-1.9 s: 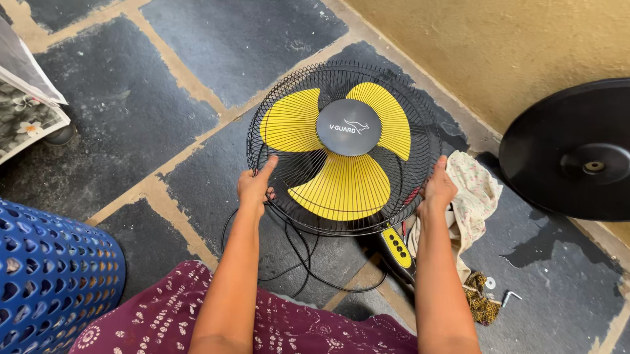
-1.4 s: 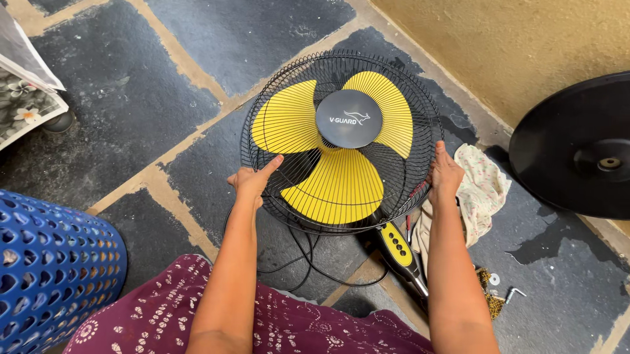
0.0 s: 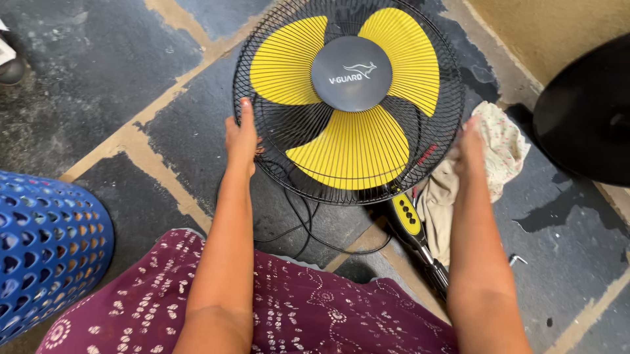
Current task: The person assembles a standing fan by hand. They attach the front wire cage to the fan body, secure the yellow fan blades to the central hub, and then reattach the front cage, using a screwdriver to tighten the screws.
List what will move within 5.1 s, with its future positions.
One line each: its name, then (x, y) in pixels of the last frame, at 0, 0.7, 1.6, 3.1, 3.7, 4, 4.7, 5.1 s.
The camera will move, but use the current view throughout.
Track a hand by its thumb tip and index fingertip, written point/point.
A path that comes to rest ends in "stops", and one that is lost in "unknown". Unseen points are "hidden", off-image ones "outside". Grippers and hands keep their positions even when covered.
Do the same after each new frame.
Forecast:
left hand: (245, 103)/(236, 117) (250, 100)/(234, 104) (254, 97)/(230, 107) (267, 102)/(235, 107) (265, 104)/(238, 108) (267, 102)/(236, 109) (265, 102)/(235, 110) (259, 101)/(235, 109)
right hand: (478, 113)/(459, 127) (482, 108)/(449, 105) (466, 106)/(454, 107) (456, 109)/(466, 102) (456, 112)/(466, 104) (455, 112)/(465, 106) (455, 107)/(467, 105) (468, 107)/(474, 106)

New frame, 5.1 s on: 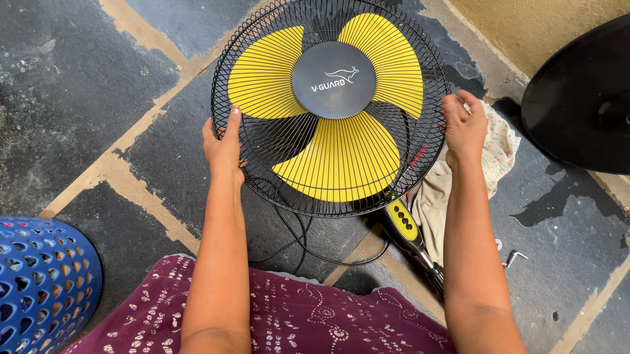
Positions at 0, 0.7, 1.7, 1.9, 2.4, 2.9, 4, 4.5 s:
thin black fan cage rim ring: hidden (334, 120) (329, 112) (331, 108) (330, 96) (331, 104) stops
left hand: (235, 109)/(212, 118) (210, 120)/(227, 127) (207, 130)/(220, 131) (210, 125)/(215, 119) (208, 103)/(211, 93) (209, 103)/(212, 94) (208, 106)/(215, 106) (207, 107)/(218, 112)
right hand: (449, 100)/(454, 98) (410, 142)/(405, 142) (443, 132)/(436, 112) (445, 128)/(436, 106) (451, 92)/(441, 86) (453, 90)/(444, 95) (450, 91)/(446, 83) (452, 92)/(443, 92)

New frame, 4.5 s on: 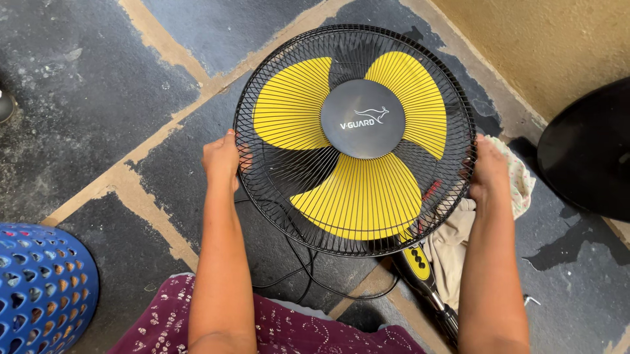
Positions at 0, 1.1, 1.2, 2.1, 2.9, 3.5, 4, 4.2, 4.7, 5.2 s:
black wire front fan cage with V-Guard badge: (362, 123) (356, 116) (355, 118) (351, 121) (362, 115) (354, 142) (345, 144) (345, 143) (348, 138) (332, 124)
standing fan body with yellow blades and black pole: (363, 198) (355, 181) (355, 182) (351, 186) (363, 187) (356, 216) (351, 212) (352, 211) (351, 209) (343, 198)
thin black fan cage rim ring: (354, 141) (348, 138) (347, 138) (345, 143) (351, 136) (346, 161) (345, 152) (345, 151) (347, 147) (337, 134)
left hand: (229, 131)/(240, 136) (288, 202)/(287, 196) (287, 204)/(288, 197) (282, 213)/(272, 206) (245, 95)/(248, 101) (291, 43)/(286, 56) (283, 41)/(279, 51) (284, 41)/(279, 51) (242, 55)/(257, 63) (260, 119)/(217, 109)
right hand: (479, 137)/(470, 135) (414, 215)/(413, 207) (413, 214)/(411, 206) (391, 216)/(407, 206) (474, 133)/(461, 138) (430, 72)/(426, 85) (430, 62)/(428, 74) (430, 62)/(428, 74) (441, 65)/(435, 67) (461, 175)/(454, 170)

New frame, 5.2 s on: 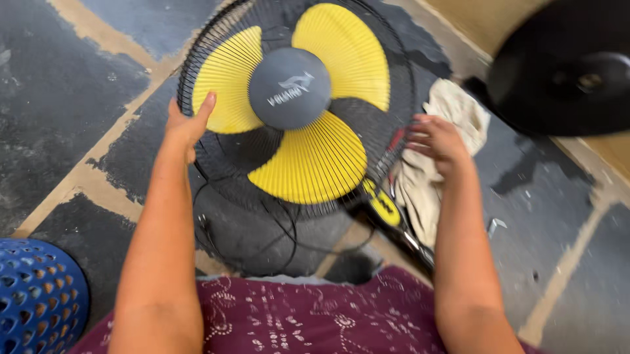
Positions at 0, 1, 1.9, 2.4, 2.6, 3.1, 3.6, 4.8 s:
black wire front fan cage with V-Guard badge: (290, 92) (312, 81) (300, 88) (291, 90) stops
standing fan body with yellow blades and black pole: (315, 163) (322, 150) (313, 156) (306, 157) stops
thin black fan cage rim ring: (297, 101) (317, 99) (311, 107) (303, 107) (302, 106) stops
small red-handled screwdriver: hidden (381, 188) (389, 168) (393, 173) (387, 175) (384, 175) (390, 173) (395, 175)
left hand: (216, 97)/(173, 97) (379, 196)/(403, 160) (366, 200)/(375, 177) (364, 199)/(370, 178) (363, 201)/(370, 179) (363, 200)/(371, 179) (363, 200)/(371, 179) (366, 199)/(373, 190)
right hand: (421, 120)/(415, 118) (383, 187)/(387, 186) (395, 165)/(397, 153) (400, 170)/(401, 164) (398, 167)/(399, 164) (391, 169)/(388, 162) (401, 171)/(398, 158) (403, 164)/(397, 163)

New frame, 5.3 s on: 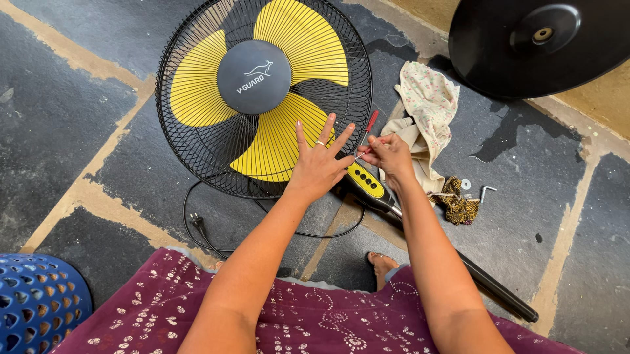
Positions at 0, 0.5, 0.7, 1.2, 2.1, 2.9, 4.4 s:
left hand: (344, 172)/(349, 162) (344, 172)/(349, 161) (344, 172)/(348, 162) (344, 172)/(347, 163) (343, 173)/(348, 146) (343, 174)/(348, 149) (338, 174)/(339, 168)
right hand: (372, 136)/(375, 141) (377, 136)/(372, 135) (372, 134)/(370, 141) (371, 140)/(369, 157) (367, 135)/(372, 139) (373, 142)/(369, 145) (368, 136)/(368, 147)

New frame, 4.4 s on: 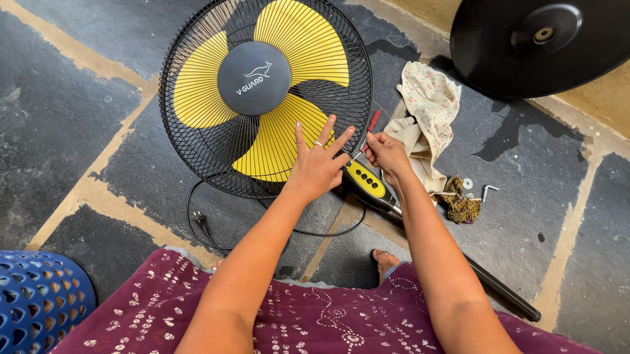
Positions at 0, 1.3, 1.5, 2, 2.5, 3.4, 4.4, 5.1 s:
standing fan body with yellow blades and black pole: (279, 140) (288, 137) (292, 135) (285, 134) (276, 141) stops
thin black fan cage rim ring: (266, 95) (273, 86) (279, 87) (280, 89) (265, 96) stops
small red-handled screwdriver: (365, 148) (373, 147) (376, 154) (393, 148) (366, 153) (363, 151) (365, 149) (363, 156)
left hand: (337, 171)/(338, 166) (350, 174)/(351, 163) (351, 176)/(358, 144) (348, 176)/(361, 135) (340, 176)/(356, 131) (342, 179)/(356, 140) (340, 179)/(354, 144) (342, 182)/(354, 155)
right hand: (368, 134)/(368, 146) (374, 161)/(375, 151) (368, 163)/(371, 156) (390, 146)/(388, 147) (377, 144)/(371, 146) (368, 141)/(367, 140) (367, 138)/(364, 144) (365, 144)/(364, 153)

